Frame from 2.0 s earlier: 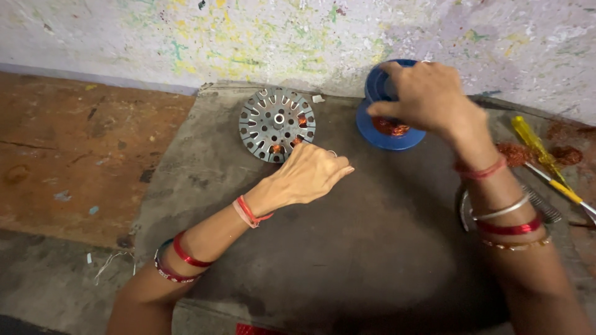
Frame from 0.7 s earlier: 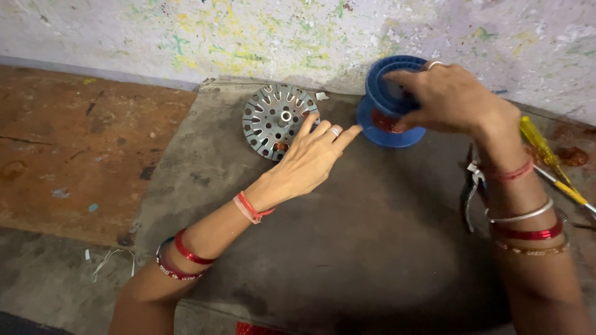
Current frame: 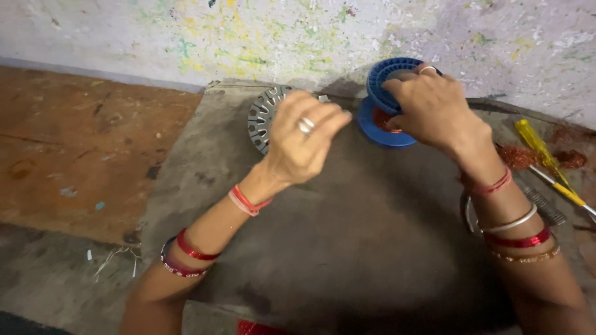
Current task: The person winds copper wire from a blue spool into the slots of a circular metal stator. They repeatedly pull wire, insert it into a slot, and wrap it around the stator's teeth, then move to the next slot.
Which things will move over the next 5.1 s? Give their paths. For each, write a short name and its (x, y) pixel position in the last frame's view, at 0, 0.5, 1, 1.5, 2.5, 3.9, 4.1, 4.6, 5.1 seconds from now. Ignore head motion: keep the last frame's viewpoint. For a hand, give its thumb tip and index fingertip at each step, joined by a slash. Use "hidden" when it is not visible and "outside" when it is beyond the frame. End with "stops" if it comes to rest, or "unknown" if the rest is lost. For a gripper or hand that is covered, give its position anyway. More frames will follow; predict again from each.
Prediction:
circular slotted metal stator: (272, 121) (289, 124) (288, 126) (286, 124) (287, 125) (288, 126) (288, 126) (286, 126) (282, 125)
thin copper wire strand: hidden (318, 107) (326, 109) (327, 111) hidden (319, 124) (329, 115) (332, 111) (336, 112)
left hand: (330, 129)/(341, 112) (287, 88)/(280, 82) (286, 91)/(284, 86) (269, 88)/(278, 81) (276, 94)/(278, 83) (281, 96)/(280, 84) (276, 100)/(280, 84) (261, 98)/(272, 83) (255, 96)/(266, 89)
right hand: (391, 120)/(387, 88) (331, 123)/(321, 109) (331, 110)/(330, 107) (334, 110)/(336, 109) (329, 134)/(322, 101) (328, 125)/(323, 119) (338, 113)/(334, 112) (348, 108)/(341, 109) (349, 107)/(344, 101)

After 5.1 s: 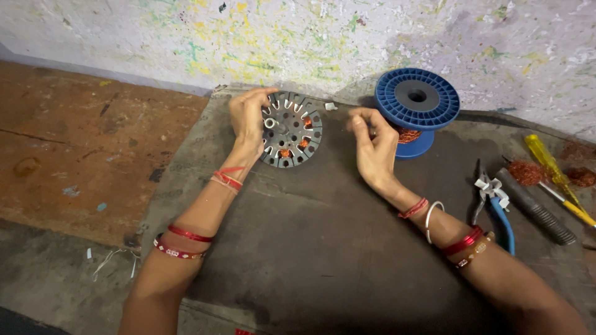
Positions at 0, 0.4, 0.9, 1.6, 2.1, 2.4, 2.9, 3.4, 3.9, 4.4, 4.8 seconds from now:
thin copper wire strand: (343, 120) hidden hidden (324, 142) (327, 137) (328, 134) (332, 128) (331, 131) (330, 135) (329, 138) (324, 139)
left hand: (264, 101)/(276, 95) (269, 103)/(280, 92) (269, 103)/(279, 91) (272, 105)/(280, 90) stops
right hand: (356, 115)/(351, 110) (322, 164)/(316, 144) (336, 134)/(327, 110) (328, 144)/(331, 147) (334, 136)/(332, 103) (338, 140)/(336, 107) (335, 129)/(340, 142) (328, 149)/(319, 127) (331, 142)/(338, 117) (332, 140)/(346, 152) (328, 142)/(334, 150)

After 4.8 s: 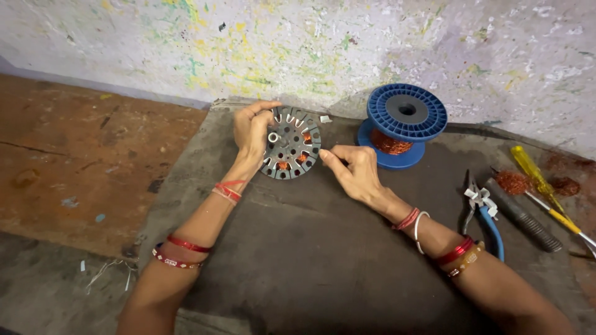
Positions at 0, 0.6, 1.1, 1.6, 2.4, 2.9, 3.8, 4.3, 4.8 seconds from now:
thin copper wire strand: (319, 151) (321, 151) (323, 151) (335, 139) hidden hidden (332, 142) (320, 147) (354, 137)
left hand: (271, 120)/(280, 104) (270, 122)/(280, 104) (265, 123)/(278, 105) (268, 120)/(278, 104) (270, 120)/(279, 101) (271, 122)/(282, 102) (269, 121)/(279, 104) (298, 124)/(290, 92) (352, 158)/(354, 140)
right hand: (324, 154)/(329, 162) (332, 153)/(337, 113) (326, 153)/(333, 153) (343, 137)/(347, 156) (339, 152)/(339, 111) (335, 145)/(341, 125) (341, 143)/(352, 161) (325, 150)/(327, 149) (366, 126)/(359, 136)

